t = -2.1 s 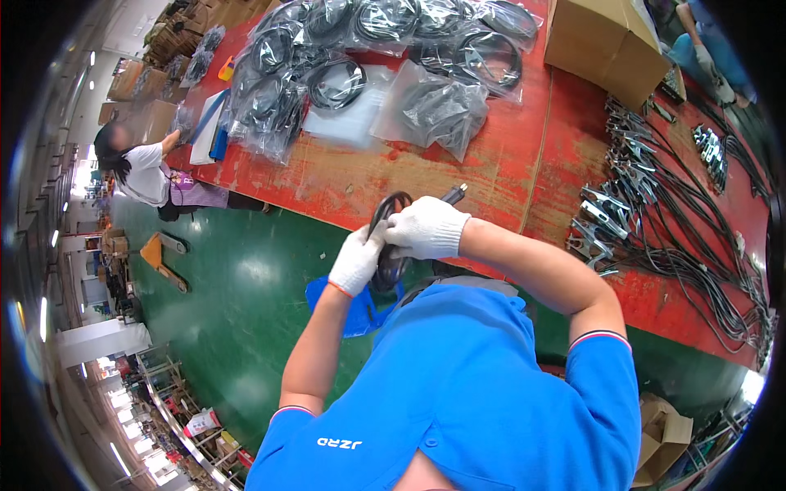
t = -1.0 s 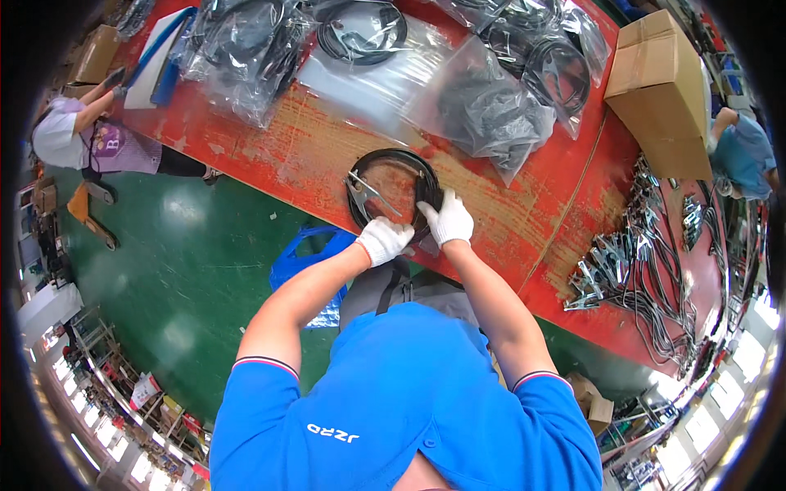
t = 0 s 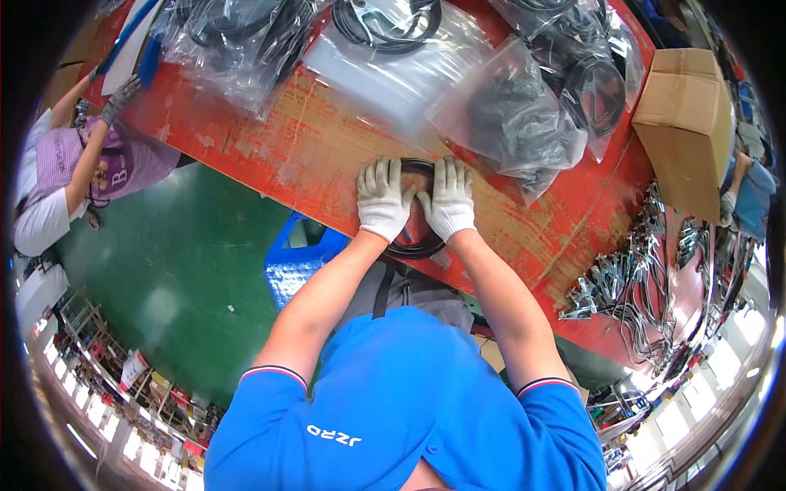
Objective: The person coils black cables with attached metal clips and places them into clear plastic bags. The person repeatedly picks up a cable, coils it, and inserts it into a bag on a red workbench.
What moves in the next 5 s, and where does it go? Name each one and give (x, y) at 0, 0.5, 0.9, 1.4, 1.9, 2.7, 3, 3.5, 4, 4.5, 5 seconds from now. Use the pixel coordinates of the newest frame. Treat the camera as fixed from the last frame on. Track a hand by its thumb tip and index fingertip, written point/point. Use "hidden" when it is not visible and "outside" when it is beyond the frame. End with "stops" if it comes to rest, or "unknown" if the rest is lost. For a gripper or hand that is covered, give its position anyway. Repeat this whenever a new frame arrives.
clear plastic bag: hidden (389, 94) (404, 115) (406, 115) (423, 114) (417, 145) (416, 153) (415, 152) (407, 160) (406, 160) (410, 177)
left hand: (411, 190)/(392, 161) (381, 130)/(378, 118) (395, 135)/(389, 133) (416, 140)/(404, 131) (375, 128)/(366, 123) (371, 170)/(365, 177) (361, 155)/(367, 188) (358, 173)/(358, 171) (355, 190)/(349, 189) (352, 197)/(346, 201) (351, 220)/(346, 219)
right hand: (421, 193)/(441, 161) (429, 158)/(434, 147) (471, 126)/(476, 117) (450, 145)/(452, 137) (470, 145)/(477, 139) (444, 181)/(439, 197) (456, 187)/(445, 203) (457, 193)/(453, 193) (456, 196)/(456, 191) (454, 199)/(457, 202) (451, 217)/(454, 226)

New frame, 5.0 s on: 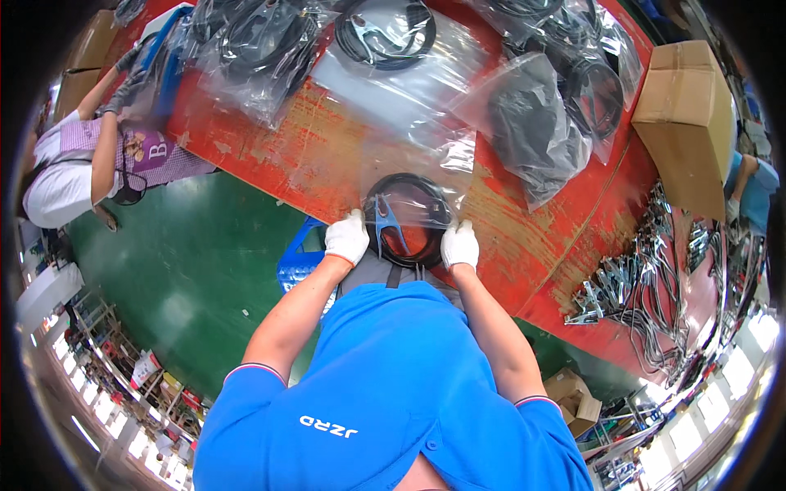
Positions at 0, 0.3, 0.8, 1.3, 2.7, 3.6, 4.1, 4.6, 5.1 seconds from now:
black cable with metal clamp: (408, 220) (420, 226) (417, 216) (404, 204) hidden hidden hidden hidden hidden
black cable with metal clamp: hidden hidden hidden hidden hidden hidden (649, 283) (645, 266) (624, 317)
left hand: (359, 223)/(354, 222) (367, 238)/(364, 238) (373, 236)/(370, 238) (364, 236)/(359, 241) (385, 176)/(389, 186) (541, 277)/(533, 278) (533, 293)/(524, 287) (617, 297)/(617, 289) (625, 327)/(615, 321)
right hand: (454, 220)/(459, 228) (454, 227)/(458, 218) (458, 218)/(456, 224) (456, 214)/(457, 226) (549, 296)/(543, 300) (644, 267)/(654, 261) (647, 278)/(648, 273) (643, 261)/(643, 253) (624, 319)/(629, 316)

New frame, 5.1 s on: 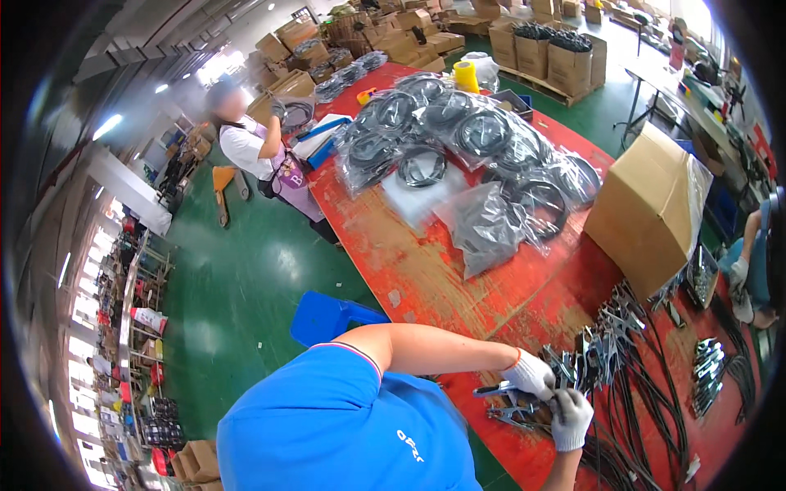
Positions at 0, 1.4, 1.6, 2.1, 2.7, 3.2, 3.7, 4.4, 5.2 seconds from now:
black cable with metal clamp: (553, 395) (340, 198) (350, 209) (370, 270) (364, 283) (359, 284) (320, 242) (356, 289) (328, 236)
left hand: (550, 402)/(541, 403) (272, 209)/(276, 216) (290, 213)/(295, 220) (375, 254)/(378, 266) (356, 249)/(360, 264) (350, 245)/(356, 273) (299, 204)/(306, 215) (354, 244)/(352, 263) (308, 202)/(312, 216)
right hand: (554, 402)/(559, 394) (420, 276)/(425, 259) (427, 290)/(425, 280) (374, 265)/(380, 264) (372, 249)/(378, 246) (374, 253)/(377, 250) (479, 353)/(482, 347) (360, 261)/(363, 256) (442, 355)/(445, 347)

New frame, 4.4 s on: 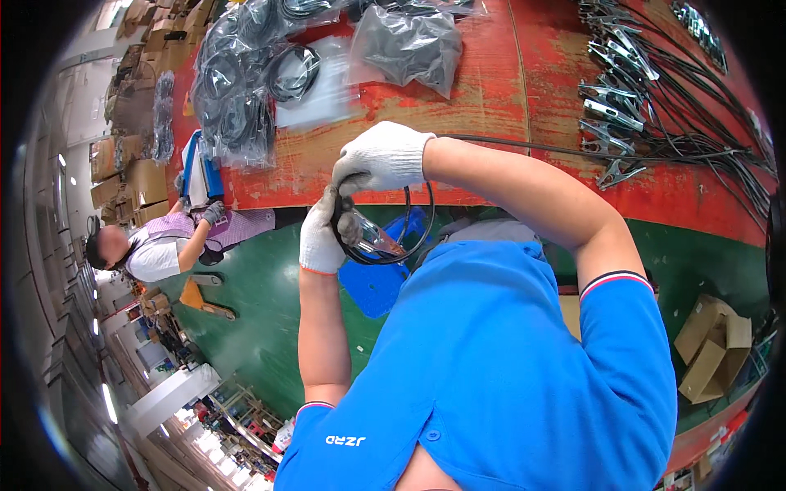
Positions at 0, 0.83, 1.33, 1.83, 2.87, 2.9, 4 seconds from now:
black cable with metal clamp: (381, 218) (295, 214) (398, 199) (322, 213) (391, 190) (386, 187) (378, 152)
left hand: (325, 185)/(347, 203) (242, 216)/(261, 220) (354, 165)/(377, 187) (249, 206)/(267, 217) (426, 203)/(410, 203) (428, 206)/(409, 203) (357, 144)/(351, 145)
right hand: (351, 190)/(347, 183) (519, 180)/(512, 171) (383, 173)/(378, 160) (529, 141)/(524, 131) (411, 141)/(404, 169) (408, 134)/(395, 163) (401, 147)/(419, 126)

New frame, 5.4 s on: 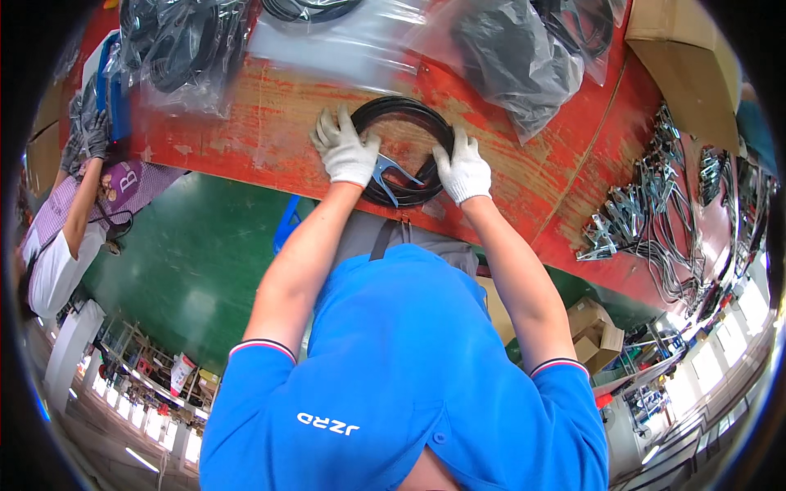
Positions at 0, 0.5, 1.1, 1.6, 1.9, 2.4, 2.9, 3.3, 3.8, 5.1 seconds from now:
black cable with metal clamp: (400, 152) (402, 154) (399, 153) (387, 154) (376, 162) stops
left hand: (375, 131)/(340, 104) (404, 147)/(367, 113) (395, 168)/(351, 126) (348, 75)/(347, 62) (357, 68)/(355, 65) (376, 78)/(371, 78) (373, 76)/(370, 76) (373, 76)/(370, 77) (362, 94)/(366, 84) (349, 79)/(349, 74)
right hand: (436, 150)/(459, 127) (428, 164)/(461, 134) (424, 175)/(456, 148) (421, 138)/(430, 108) (407, 136)/(420, 110) (411, 90)/(420, 75) (394, 103)/(394, 84) (395, 90)/(401, 85) (401, 96)/(403, 86) (412, 83)/(419, 69)

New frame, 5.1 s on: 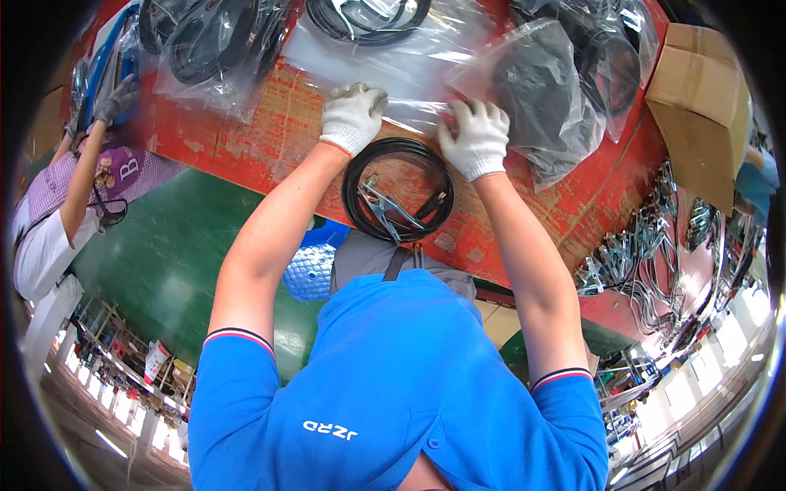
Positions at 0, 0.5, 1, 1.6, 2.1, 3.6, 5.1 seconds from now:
black cable with metal clamp: (397, 190) (397, 190) (397, 190) (400, 195) (398, 198) (392, 193) (436, 258)
clear plastic bag: (405, 88) (415, 92) (410, 116) (409, 126) (405, 138) (398, 156) (427, 219)
left hand: (382, 103)/(382, 97) (363, 109)/(352, 109) (366, 142)/(359, 148) (353, 139)/(354, 152) (348, 158)/(343, 166) (338, 199)/(336, 200) (331, 209)/(329, 229)
right hand: (446, 119)/(456, 107) (478, 119)/(489, 128) (437, 153)/(440, 163) (459, 154)/(452, 164) (454, 169)/(456, 178) (442, 199)/(447, 206) (511, 195)/(509, 205)

